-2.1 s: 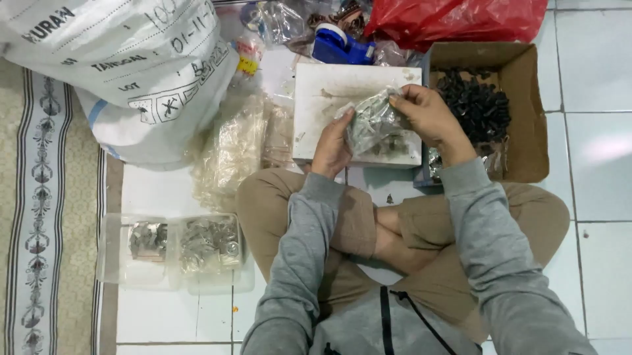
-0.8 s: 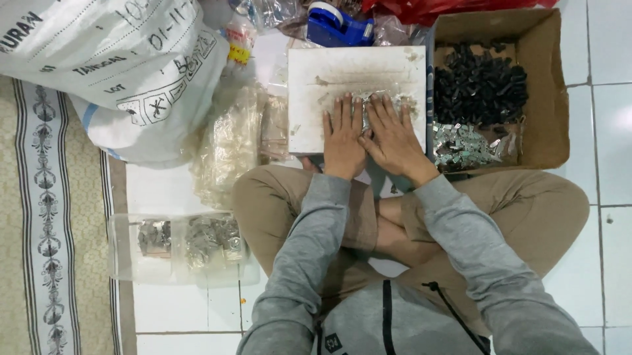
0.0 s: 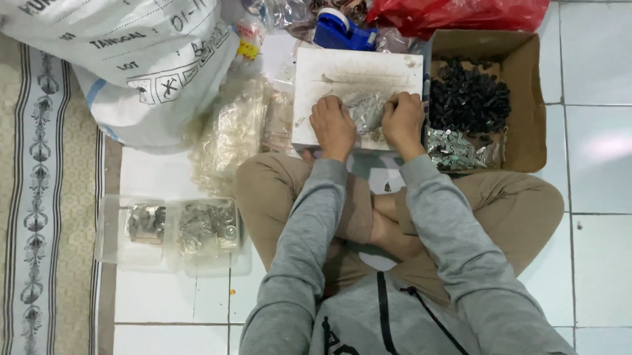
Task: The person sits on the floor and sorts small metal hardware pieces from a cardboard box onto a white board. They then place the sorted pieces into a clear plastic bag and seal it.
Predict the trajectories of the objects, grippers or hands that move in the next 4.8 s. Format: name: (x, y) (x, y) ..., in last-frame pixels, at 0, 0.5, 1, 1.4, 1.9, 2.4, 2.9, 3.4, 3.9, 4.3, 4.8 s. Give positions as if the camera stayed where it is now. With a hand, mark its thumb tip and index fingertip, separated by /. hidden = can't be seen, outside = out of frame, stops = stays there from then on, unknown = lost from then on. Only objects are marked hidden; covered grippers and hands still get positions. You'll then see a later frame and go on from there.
clear plastic bag of metal pieces: (366, 111) (328, 111) (194, 236) (209, 224) (217, 224) (217, 218) stops
left hand: (343, 107)/(341, 107) (286, 125)/(290, 126) (154, 245)/(156, 241) (216, 247)/(204, 246) (234, 233)/(221, 228) (385, 146)/(383, 134) (451, 150)/(459, 152) (457, 153)/(462, 141) (457, 145)/(467, 133) (453, 143)/(457, 146) (463, 140)/(467, 139)
right hand: (389, 105)/(391, 103) (352, 90)/(354, 91) (211, 225)/(214, 222) (245, 253)/(245, 242) (366, 208)/(369, 203) (509, 139)/(510, 124) (498, 161)/(516, 161) (483, 165)/(492, 156) (480, 159)/(485, 139) (480, 159)/(474, 139) (475, 159)/(478, 158)

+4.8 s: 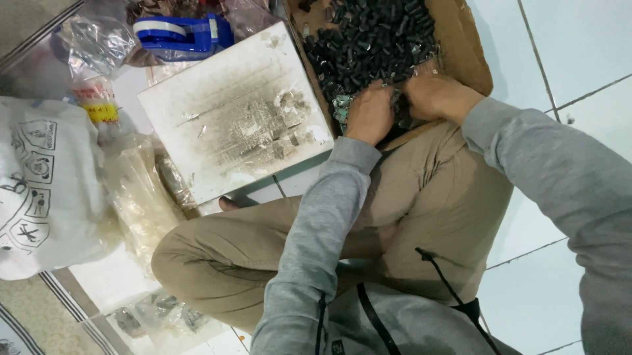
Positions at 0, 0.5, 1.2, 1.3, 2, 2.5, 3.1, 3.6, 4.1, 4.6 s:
large bunch of flat metal plates: hidden hidden hidden hidden (388, 80) (375, 81) (387, 81) (399, 89) (374, 88) (363, 89)
left hand: (387, 104)/(392, 97) (393, 90)/(402, 83) (383, 109)/(395, 110) (384, 115)/(395, 112) (385, 79)/(390, 78) (371, 85)/(374, 82) (380, 89)/(388, 84) (404, 88)/(405, 87) (369, 79)/(376, 80) (362, 81)/(366, 79)
right hand: (414, 113)/(418, 106) (409, 76)/(412, 76) (416, 102)/(429, 95) (415, 99)/(424, 92) (423, 98)/(430, 87) (414, 105)/(416, 94) (414, 94)/(423, 95) (410, 89)/(410, 92) (412, 81)/(408, 67) (396, 72)/(412, 61)

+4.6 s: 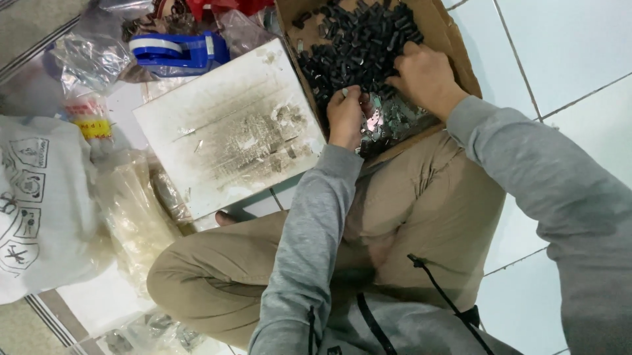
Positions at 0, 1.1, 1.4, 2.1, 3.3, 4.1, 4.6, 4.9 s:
large bunch of flat metal plates: (357, 98) (358, 93) (363, 87) (365, 91) (369, 93) (361, 91) (359, 90) (381, 87)
left hand: (356, 90)/(359, 88) (365, 86)/(369, 87) (381, 76)/(377, 80) (373, 89)/(379, 85) (382, 86)/(386, 92) (372, 88)/(377, 90) (369, 82)/(375, 84) (395, 88)/(398, 87)
right hand: (388, 82)/(403, 70) (397, 77)/(403, 76) (399, 90)/(400, 92) (451, 86)/(451, 89) (410, 93)/(418, 97) (414, 108)/(421, 101) (411, 94)/(417, 93) (407, 98)/(412, 99)

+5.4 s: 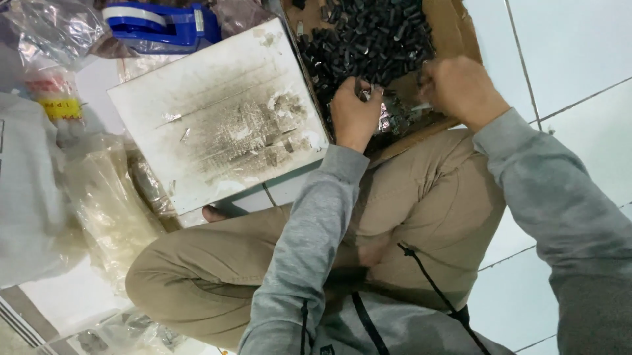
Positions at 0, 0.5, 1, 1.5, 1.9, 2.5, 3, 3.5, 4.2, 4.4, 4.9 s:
large bunch of flat metal plates: (363, 92) (364, 93) (359, 89) (381, 94) (345, 85) (343, 83) (372, 91) (231, 111) (230, 118) stops
left hand: (377, 89)/(372, 95) (374, 90)/(377, 95) (375, 88)/(377, 91) (377, 75)/(383, 78) (352, 77)/(354, 81) (350, 75)/(351, 77) (367, 88)/(372, 74) (222, 119)/(222, 105) (297, 111)/(301, 81) (362, 119)/(374, 112) (375, 104)/(382, 110)
right hand: (427, 87)/(431, 89) (419, 111)/(417, 105) (407, 105)/(410, 98) (399, 83)/(388, 82) (395, 117)/(391, 91) (393, 107)/(391, 99) (388, 86)/(390, 91) (241, 111)/(244, 103) (402, 118)/(400, 100) (407, 122)/(418, 107) (411, 119)/(418, 116)

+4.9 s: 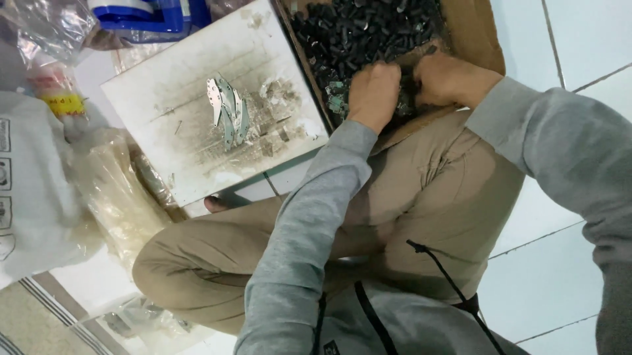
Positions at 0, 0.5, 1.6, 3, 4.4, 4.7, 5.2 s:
small bunch of flat metal plates: hidden (387, 79) (389, 75) (223, 101) stops
left hand: (380, 86)/(388, 91) (363, 95)/(379, 70) (384, 80)/(391, 72) (332, 116)/(341, 114) (375, 97)/(373, 95) (348, 103)/(357, 104) (376, 80)/(384, 79)
right hand: (419, 101)/(427, 97) (419, 92)/(416, 90) (395, 69)/(394, 73) (415, 99)/(416, 74) (384, 94)/(378, 82) (386, 96)/(377, 87) (411, 95)/(423, 84)

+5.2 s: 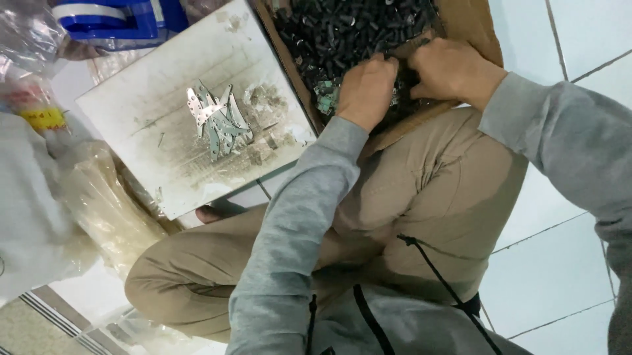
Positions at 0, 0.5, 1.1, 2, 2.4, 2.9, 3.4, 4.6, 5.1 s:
flat metal plate: hidden hidden hidden (263, 86) (207, 100) (210, 107) stops
left hand: (377, 78)/(386, 77) (378, 69)/(391, 60) (371, 75)/(383, 78) (266, 88)/(274, 80) (209, 110)/(211, 129) (332, 105)/(343, 109) (340, 82)/(348, 83) (206, 111)/(193, 101) (278, 111)/(278, 98)
right hand: (414, 93)/(427, 81) (417, 78)/(419, 66) (412, 73)/(408, 60) (345, 65)/(348, 48) (368, 92)/(382, 79) (376, 80)/(378, 75) (397, 72)/(401, 61) (366, 94)/(373, 71) (378, 79)/(384, 73)

